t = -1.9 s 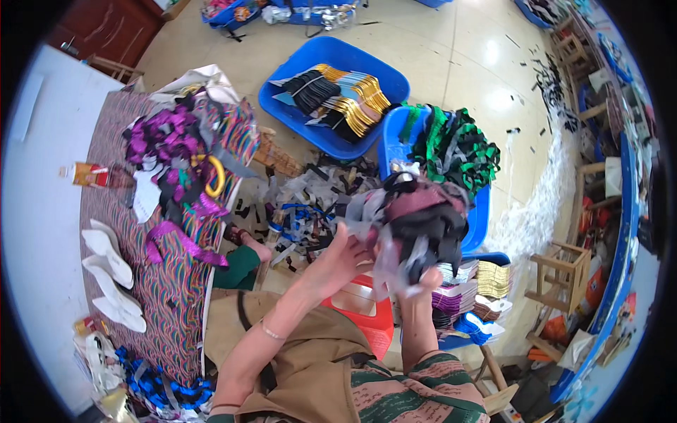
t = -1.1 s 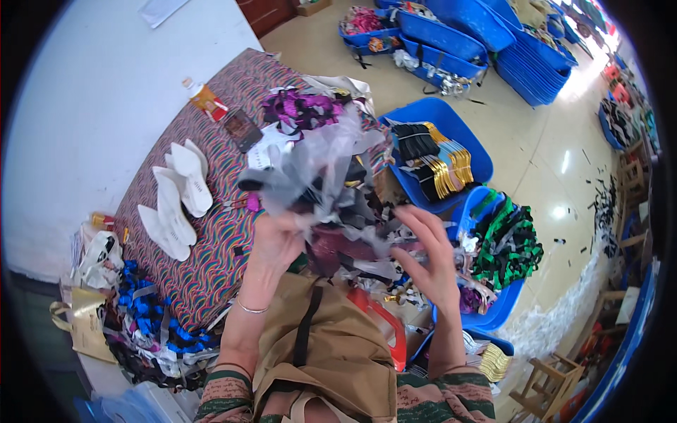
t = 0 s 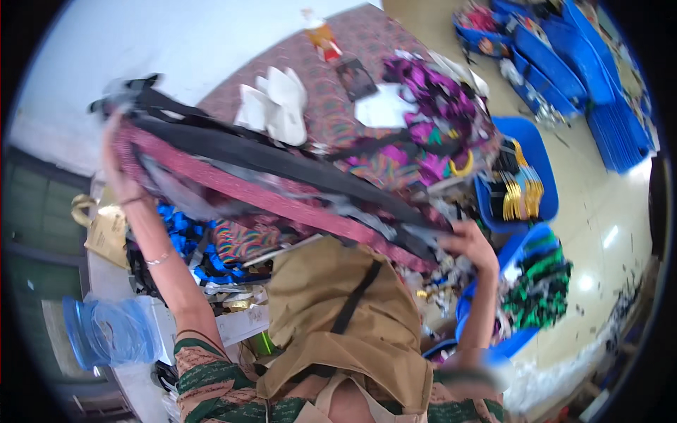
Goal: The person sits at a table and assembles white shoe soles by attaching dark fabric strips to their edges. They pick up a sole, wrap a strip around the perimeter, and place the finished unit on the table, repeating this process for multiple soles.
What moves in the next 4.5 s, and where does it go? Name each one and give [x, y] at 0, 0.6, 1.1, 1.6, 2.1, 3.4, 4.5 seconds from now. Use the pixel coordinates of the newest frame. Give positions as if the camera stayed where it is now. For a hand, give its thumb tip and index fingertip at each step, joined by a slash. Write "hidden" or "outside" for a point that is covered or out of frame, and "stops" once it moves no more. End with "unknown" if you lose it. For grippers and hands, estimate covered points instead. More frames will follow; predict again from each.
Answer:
large bundle of black, maroon and translucent strips: [270, 185] [243, 176] [282, 185] [267, 182] [258, 200] [294, 200] [298, 194]
left hand: [112, 124]/[125, 108] [251, 171]/[245, 134] [282, 172]/[285, 138] [266, 148]/[258, 127] [233, 169]/[244, 138] [291, 197]/[294, 167] [300, 179]/[300, 158]
right hand: [442, 247]/[438, 238] [287, 195]/[292, 159] [319, 170]/[310, 155] [340, 210]/[334, 194] [570, 181]/[555, 174] [326, 203]/[334, 179] [371, 223]/[369, 205]

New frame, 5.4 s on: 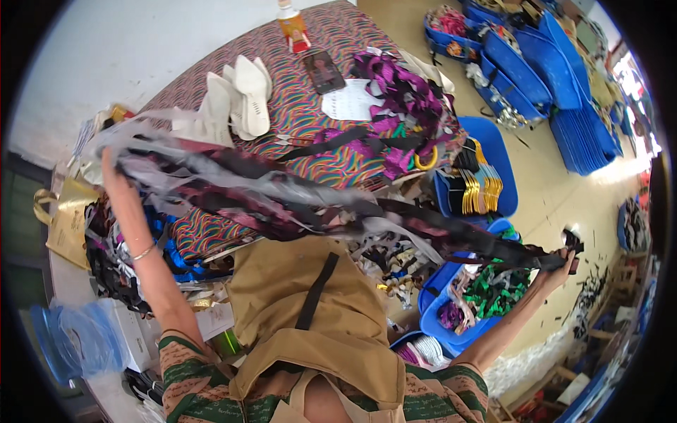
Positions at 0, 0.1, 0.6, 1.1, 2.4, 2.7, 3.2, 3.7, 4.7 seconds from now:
large bundle of black, maroon and translucent strips: [286, 201] [296, 199] [155, 170] [422, 101] [382, 101] stops
small bunch of black and maroon strips: hidden hidden [533, 312] [524, 324] [359, 202] [344, 208] [258, 233] [179, 241] [186, 237]
left hand: [107, 147]/[114, 137] [109, 154]/[105, 141] [84, 105]/[98, 98] outside [304, 175]/[326, 169] [290, 168]/[314, 176] [120, 141]/[137, 132] unknown
right hand: [573, 252]/[572, 252] [570, 277]/[569, 276] [581, 313]/[580, 312] [582, 336]/[586, 332] [370, 194]/[366, 179] [379, 173]/[373, 178] [480, 150]/[466, 155] [563, 226]/[555, 227] [335, 269]/[335, 235]

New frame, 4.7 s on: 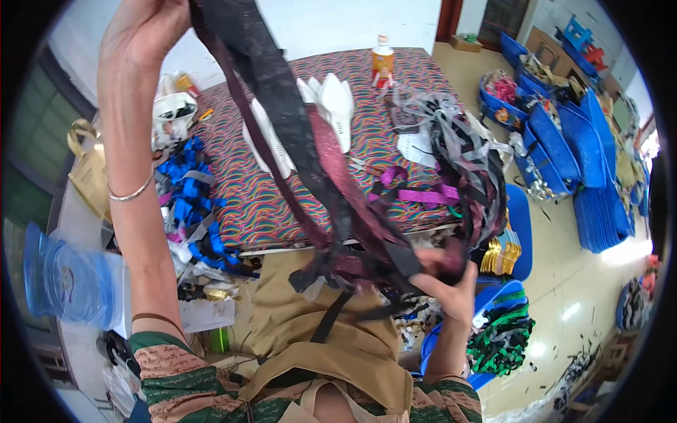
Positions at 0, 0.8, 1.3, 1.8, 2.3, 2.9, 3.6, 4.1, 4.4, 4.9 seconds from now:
small bunch of black and maroon strips: [333, 211] [455, 143] [286, 174] [187, 202] [144, 217] [148, 206] stops
maroon fabric strip with black backing: hidden [529, 323] [469, 292] [393, 275] [337, 240] [323, 189] [328, 209] [348, 214] [329, 211] [338, 260]
left hand: outside [432, 32]/[440, 36] unknown
right hand: [413, 282]/[418, 254] [574, 327]/[568, 311] [543, 273]/[533, 254] [437, 248]/[429, 223] [334, 219]/[340, 200] [311, 172]/[319, 151] [338, 224]/[331, 191] [394, 193]/[379, 171] [471, 182]/[459, 162] [465, 262]/[458, 244]

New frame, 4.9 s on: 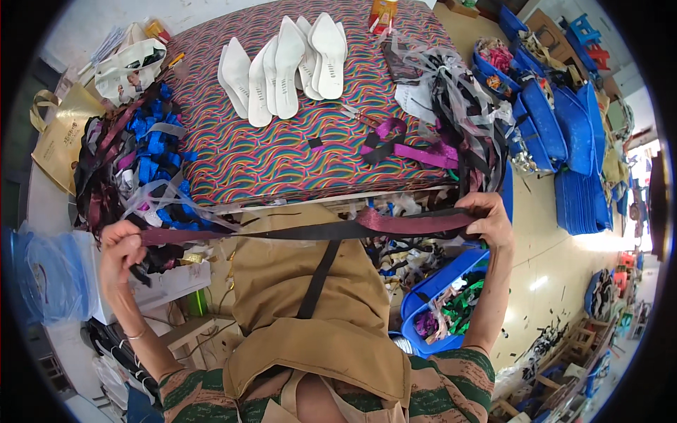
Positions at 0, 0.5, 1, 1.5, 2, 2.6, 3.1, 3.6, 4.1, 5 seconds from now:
maroon fabric strip with black backing: [328, 228] [293, 251] [350, 243] [445, 245] [578, 262] [522, 215] [493, 250] [511, 256] [489, 252] [277, 166]
left hand: [133, 234]/[136, 240] [163, 248]/[165, 247] [163, 277]/[165, 280] [173, 272]/[174, 269] [438, 246]/[454, 232] [286, 276]/[327, 252] [147, 260]/[145, 247] [378, 242]/[381, 212] [396, 223]/[401, 222] [299, 136]/[304, 152]
right hand: [464, 230]/[457, 210] [372, 263]/[368, 258] [503, 241]/[507, 236] [593, 268]/[605, 268] [600, 249]/[636, 243] [582, 190]/[608, 189] [589, 195]/[623, 209] [580, 231]/[618, 232] [586, 264]/[611, 265] [410, 228]/[414, 206]

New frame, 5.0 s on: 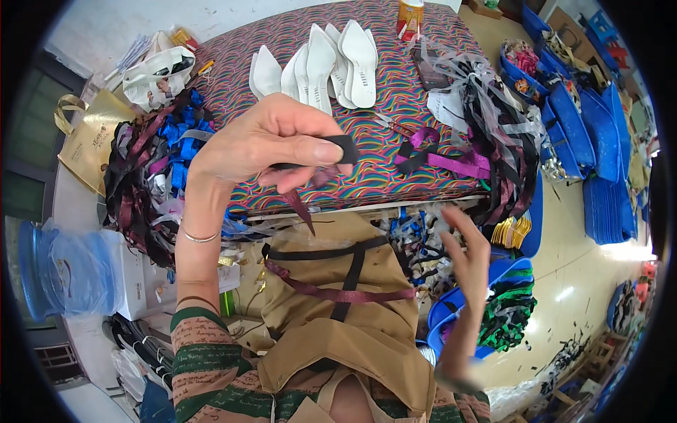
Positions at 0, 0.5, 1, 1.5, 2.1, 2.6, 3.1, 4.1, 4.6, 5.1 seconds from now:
maroon fabric strip with black backing: [312, 180] [327, 163] [368, 189] [369, 179] [400, 215] [387, 171] [336, 222] [464, 194] [368, 173] [362, 179]
white pointed shoe sole: [319, 66] [319, 66] [319, 66] [319, 66] [319, 66] [319, 66] [319, 66] [311, 182] [323, 201] [325, 197]
left hand: [334, 150]/[339, 166] [210, 108]/[218, 122] [350, 191]/[364, 159] [367, 187]/[370, 177] [370, 239]/[372, 228] [384, 169]/[390, 162] [300, 110]/[308, 85] [314, 157]/[323, 153] [333, 190]/[338, 183] [337, 185]/[340, 176]
right hand: [441, 239]/[446, 217] [405, 211]/[391, 216] [419, 191]/[404, 192] [390, 190]/[392, 174] [503, 146]/[504, 142] [402, 165]/[404, 136] [336, 117]/[334, 118] [608, 226]/[596, 214] [372, 184]/[368, 166] [365, 189]/[361, 175]

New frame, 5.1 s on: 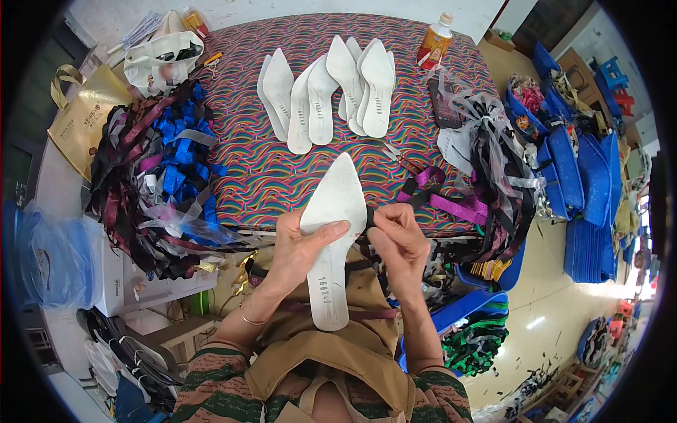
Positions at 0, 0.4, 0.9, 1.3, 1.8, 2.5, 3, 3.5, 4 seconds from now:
maroon fabric strip with black backing: [370, 222] [375, 215] [370, 218] [375, 206] [362, 195] [378, 210] [334, 227] [320, 206] [360, 236]
white pointed shoe sole: [332, 238] [342, 225] [341, 220] [344, 210] [333, 184] [352, 214] [283, 177] [290, 194] [309, 238]
left hand: [346, 227]/[348, 215] [360, 213]/[359, 199] [360, 206]/[363, 193] [355, 198]/[359, 180] [338, 199]/[356, 202] [365, 234]/[370, 225] [292, 166]/[308, 173] [346, 229]/[350, 217] [353, 263]/[356, 231]
right hand: [372, 232]/[370, 218] [372, 216]/[373, 200] [359, 245]/[348, 239] [360, 231]/[353, 232] [358, 257]/[357, 237] [356, 221]/[360, 201] [354, 274]/[357, 261] [358, 253]/[360, 245] [380, 246]/[379, 241]

